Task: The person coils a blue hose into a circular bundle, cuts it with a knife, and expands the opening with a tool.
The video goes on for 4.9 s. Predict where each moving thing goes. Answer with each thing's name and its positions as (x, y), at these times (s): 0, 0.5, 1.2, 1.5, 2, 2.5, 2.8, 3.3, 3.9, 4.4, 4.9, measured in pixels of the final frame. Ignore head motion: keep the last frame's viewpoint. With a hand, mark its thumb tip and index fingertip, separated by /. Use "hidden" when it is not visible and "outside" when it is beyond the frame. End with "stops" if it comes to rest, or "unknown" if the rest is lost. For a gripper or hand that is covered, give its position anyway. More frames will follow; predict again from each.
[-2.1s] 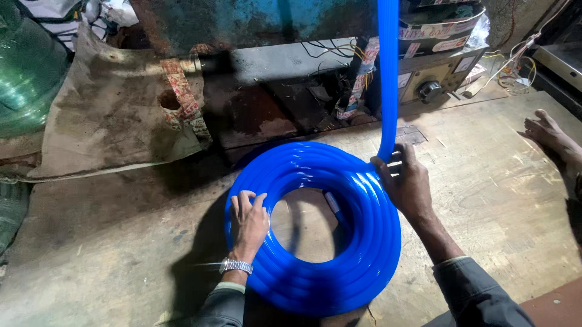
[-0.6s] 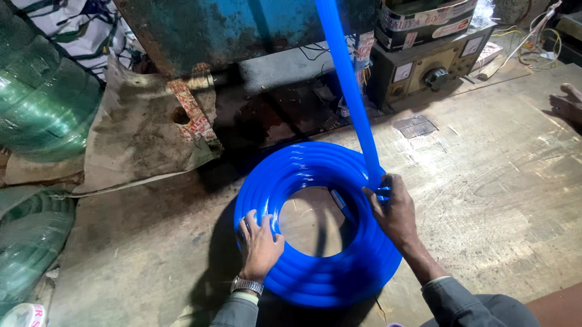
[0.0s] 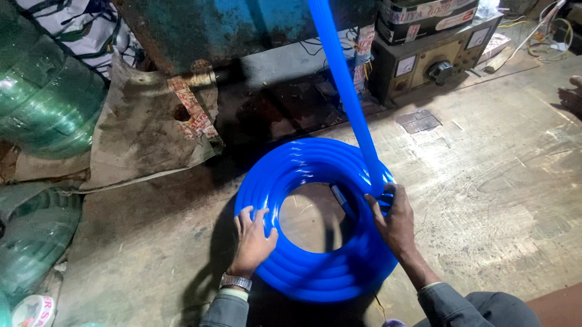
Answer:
blue hose: (316, 165) (316, 166) (317, 166) (318, 167) (315, 167) (309, 166) (304, 165) (305, 164) stops
left hand: (274, 230)/(269, 210) (282, 255)/(294, 249) (281, 229)/(291, 228) (304, 180)/(296, 141) (304, 202)/(300, 178) (244, 204)/(254, 185) (243, 205)/(254, 188) (253, 205)/(256, 195) (253, 205)/(254, 208) (248, 200)/(258, 206) (253, 200)/(268, 205)
right hand: (367, 197)/(382, 189) (364, 207)/(379, 197) (364, 207)/(383, 197) (363, 209)/(379, 201) (364, 213)/(371, 199) (361, 213)/(365, 191) (346, 190)/(359, 188) (347, 200)/(361, 200) (351, 201)/(365, 200) (353, 204)/(365, 199) (359, 202)/(365, 189)

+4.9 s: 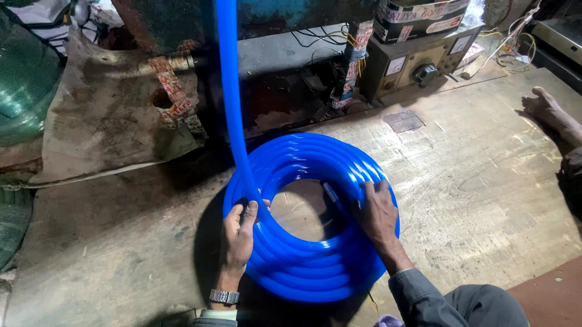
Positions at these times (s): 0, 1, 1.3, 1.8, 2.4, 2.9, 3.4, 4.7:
left hand: (255, 199)/(269, 204) (255, 205)/(253, 200) (258, 206)/(256, 202) (270, 209)/(245, 192) (271, 214)/(258, 195) (270, 214)/(257, 197) (272, 213)/(255, 194) (272, 213)/(266, 196)
right hand: (356, 201)/(362, 187) (342, 250)/(334, 242) (344, 252)/(334, 244) (336, 251)/(326, 247) (345, 245)/(342, 245) (371, 223)/(356, 220) (326, 251)/(310, 247) (267, 11)/(273, 8)

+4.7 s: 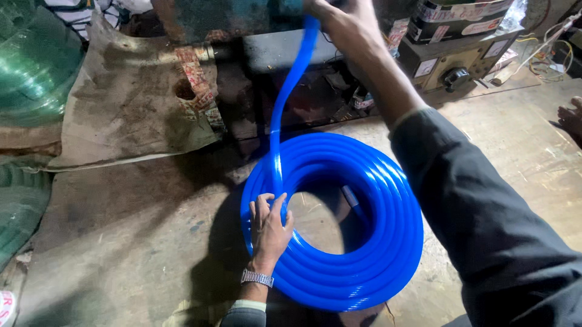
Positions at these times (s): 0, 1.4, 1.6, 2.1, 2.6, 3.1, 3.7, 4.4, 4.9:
blue hose: (329, 167) (329, 166) (329, 166) (332, 165) (332, 164) (335, 164) (340, 165) stops
left hand: (291, 214)/(285, 195) (284, 213)/(288, 201) (283, 213)/(286, 202) (283, 213)/(287, 199) (282, 213)/(285, 199) (283, 214)/(287, 201) (320, 239)/(311, 248) (319, 241)/(310, 250) (324, 244)/(315, 254)
right hand: (307, 2)/outside (395, 138)/(409, 127) (393, 147)/(403, 135) (387, 155)/(404, 149) (382, 169)/(402, 166) (389, 175)/(408, 172) (406, 191)/(414, 175) (403, 202)/(410, 195) (406, 205)/(410, 192)

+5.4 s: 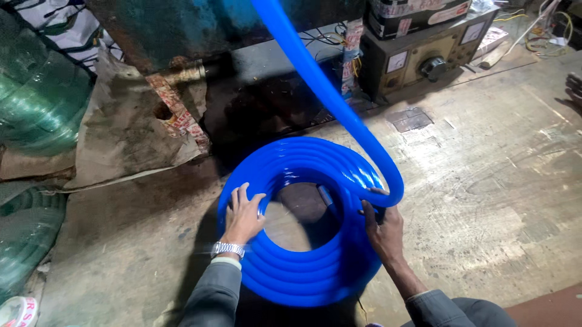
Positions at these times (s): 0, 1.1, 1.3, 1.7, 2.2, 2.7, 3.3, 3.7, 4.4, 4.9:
blue hose: (304, 166) (306, 167) (304, 167) (301, 167) (298, 165) (297, 164) (293, 165) stops
left hand: (259, 216)/(264, 198) (267, 191)/(276, 184) (218, 224)/(242, 225) (219, 224)/(226, 231) (233, 226)/(230, 234) (235, 217)/(239, 230) (237, 210)/(242, 206) (229, 204)/(238, 192) (242, 204)/(249, 211) (247, 207)/(231, 195)
right hand: (360, 200)/(369, 195) (356, 207)/(367, 186) (359, 214)/(357, 192) (340, 208)/(344, 198) (344, 203)/(348, 195) (345, 207)/(354, 195) (344, 210)/(351, 199) (343, 210)/(350, 199) (346, 205)/(349, 198) (291, 265)/(289, 247)

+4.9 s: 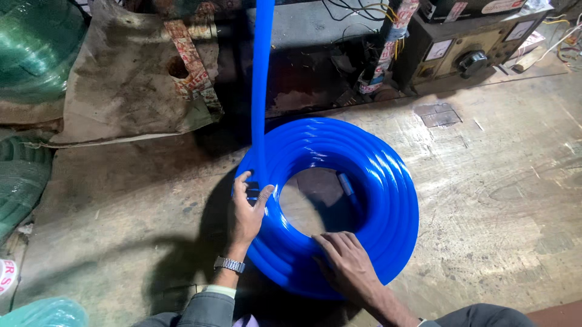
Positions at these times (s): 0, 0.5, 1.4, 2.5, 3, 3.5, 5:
blue hose: (324, 150) (322, 151) (320, 151) (305, 152) (312, 151) (314, 152) (318, 151)
left hand: (271, 189)/(251, 173) (273, 190)/(259, 174) (273, 188)/(264, 171) (273, 188)/(272, 175) stops
right hand: (314, 256)/(313, 236) (316, 254)/(315, 237) (318, 88)/(319, 70) (351, 8)/outside (419, 54)/(445, 25) (405, 83)/(431, 69) (396, 142)/(427, 134)

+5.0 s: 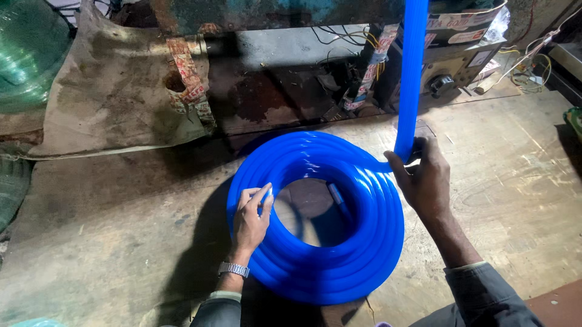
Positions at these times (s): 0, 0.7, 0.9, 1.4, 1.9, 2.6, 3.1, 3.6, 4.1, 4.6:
blue hose: (315, 162) (318, 161) (319, 160) (320, 160) (324, 161) (330, 163) (368, 171) (358, 169) (356, 166) (363, 166)
left hand: (269, 196)/(269, 185) (269, 196)/(270, 184) (270, 197)/(271, 183) (268, 196)/(268, 184) (261, 199)/(262, 191) (398, 42)/(359, 9) (471, 52)/(432, 16) (326, 118)/(349, 96) (352, 150)/(369, 165) (359, 171)/(362, 206)
right hand: (386, 153)/(412, 146) (392, 166)/(416, 159) (391, 171)/(415, 164) (390, 182)/(412, 176) (390, 195)/(411, 191) (381, 212)/(399, 203) (379, 215)/(393, 205) (379, 216)/(383, 194) (396, 198)/(385, 200) (395, 203)/(394, 190)

